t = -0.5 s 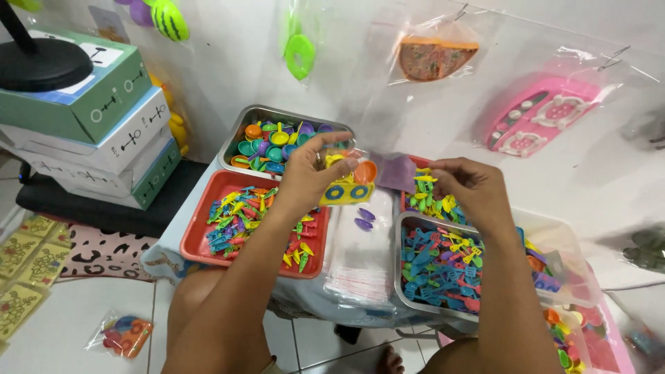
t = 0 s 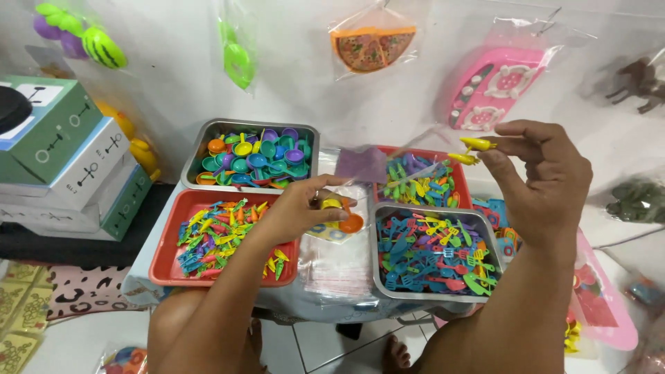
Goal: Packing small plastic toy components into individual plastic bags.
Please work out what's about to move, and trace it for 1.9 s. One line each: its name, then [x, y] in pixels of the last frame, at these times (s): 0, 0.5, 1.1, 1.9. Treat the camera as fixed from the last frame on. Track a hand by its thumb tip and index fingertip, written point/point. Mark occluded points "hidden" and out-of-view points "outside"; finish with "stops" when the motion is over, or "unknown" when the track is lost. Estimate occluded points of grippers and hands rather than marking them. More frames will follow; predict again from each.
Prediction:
clear plastic bag with yellow toy stove and orange pan: [348, 208] [353, 212] [339, 206] [303, 177]
pair of small yellow toy corn pieces: [471, 151] [409, 181] [357, 173] [298, 161]
left hand: [345, 218]/[348, 185] [349, 224]/[359, 189] [341, 208]/[340, 175] [302, 173]/[293, 144]
right hand: [486, 157]/[507, 129] [425, 167]/[423, 150] [386, 152]/[382, 146] [346, 216]/[339, 203]

